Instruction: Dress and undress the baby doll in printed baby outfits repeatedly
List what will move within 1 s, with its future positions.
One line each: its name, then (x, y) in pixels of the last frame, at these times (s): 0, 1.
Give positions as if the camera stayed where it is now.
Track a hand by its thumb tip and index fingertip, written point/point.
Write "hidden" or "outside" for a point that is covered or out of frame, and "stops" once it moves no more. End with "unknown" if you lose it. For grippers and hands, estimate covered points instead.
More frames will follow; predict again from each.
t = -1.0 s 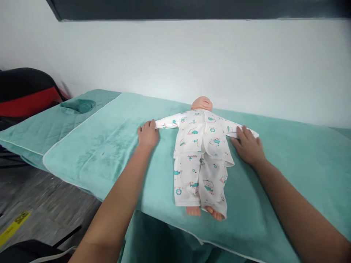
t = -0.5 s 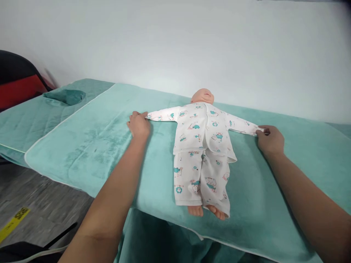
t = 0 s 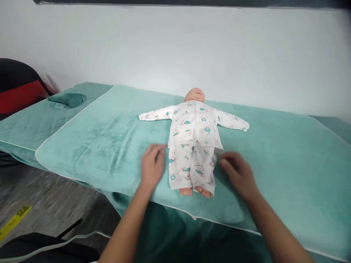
left hand: (161, 150)/(167, 146) (183, 192)/(186, 189)
right hand: (223, 160)/(223, 157) (218, 206)/(219, 198)

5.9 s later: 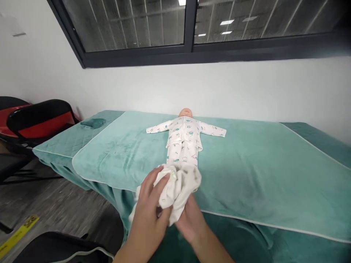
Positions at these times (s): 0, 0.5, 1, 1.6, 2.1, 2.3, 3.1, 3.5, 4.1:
cream printed baby shirt: (173, 188) (246, 148) (239, 151) stops
left hand: (164, 200)/(169, 178) (159, 203)/(162, 186) (174, 125)/(178, 121) (180, 120)/(184, 116) (180, 119)/(184, 117) (181, 119)/(184, 119) (184, 122)/(182, 123) (182, 127)/(184, 124) (185, 131)/(184, 131)
right hand: (179, 187)/(163, 181) (251, 137)/(232, 132) unknown

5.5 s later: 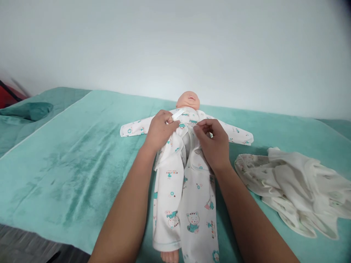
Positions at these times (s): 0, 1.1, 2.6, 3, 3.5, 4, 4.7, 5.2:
baby doll: (187, 135) (187, 135) (184, 137) (196, 133) (187, 138) (186, 131) (181, 130) (174, 126)
white baby shirt with teal print: (175, 146) (213, 128) (153, 141) (158, 145) (154, 146) (224, 145) (228, 147) (219, 142)
left hand: (179, 122)/(170, 128) (166, 119)/(170, 115) (148, 118)/(152, 116) (143, 122)/(149, 119) (145, 126)/(152, 117) (147, 125)/(150, 113) (213, 126)/(210, 123) (193, 104)/(196, 102)
right hand: (196, 128)/(198, 128) (197, 131)/(194, 120) (157, 124)/(155, 123) (171, 112)/(169, 113) (166, 113)/(161, 112) (215, 130)/(209, 119) (221, 124)/(217, 115) (235, 125)/(235, 117)

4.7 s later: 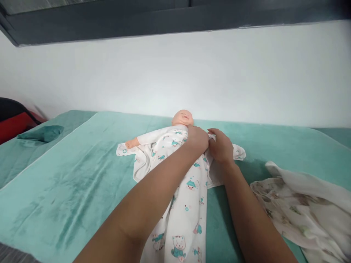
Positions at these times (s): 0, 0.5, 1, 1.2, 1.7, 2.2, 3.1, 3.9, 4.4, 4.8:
baby doll: (175, 146) (167, 143) (167, 146) (170, 150) stops
white baby shirt with teal print: (217, 164) (208, 159) (212, 162) stops
white baby pants with teal print: (181, 208) (181, 208) (181, 208) (181, 208) (172, 209) (174, 211) (173, 219) (177, 222) outside outside
left hand: (203, 143)/(202, 139) (180, 125)/(184, 123) (196, 138)/(196, 135) (168, 137)/(164, 128) (171, 145)/(166, 151) (166, 183)/(157, 169) (166, 209)/(158, 212) (170, 258)/(169, 210) outside unknown
right hand: (212, 141)/(207, 131) (225, 140)/(225, 133) (228, 129)/(227, 124) (183, 141)/(184, 134) (177, 149)/(184, 152) (186, 195)/(190, 177) (188, 205)/(197, 207) (175, 260)/(189, 221) outside unknown

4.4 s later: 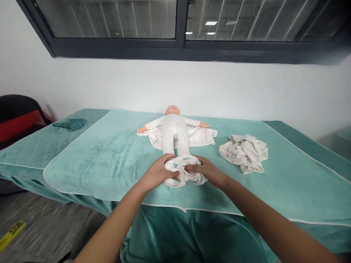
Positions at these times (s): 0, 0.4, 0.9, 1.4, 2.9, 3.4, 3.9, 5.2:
baby doll: (174, 128) (174, 128) (174, 128) (174, 128) (174, 128) (154, 117) (129, 125) (121, 125)
white baby shirt with teal print: (197, 136) (197, 136) (197, 136) (197, 136) (197, 136) (197, 136) (197, 136) (173, 153)
white baby pants with teal print: (184, 169) (179, 185) (176, 183) (160, 172) (134, 144) (134, 144) (134, 144) (166, 142)
right hand: (186, 167)/(185, 165) (191, 190)/(188, 177) (176, 160)/(176, 163) (155, 138)/(163, 137) (172, 116)/(172, 114) unknown

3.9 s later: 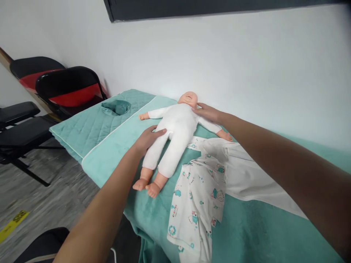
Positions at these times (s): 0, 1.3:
baby doll: (178, 124) (201, 169)
white baby shirt with teal print: (247, 172) (289, 262)
white baby pants with teal print: (196, 201) (286, 215)
right hand: (193, 109)/(193, 110) outside

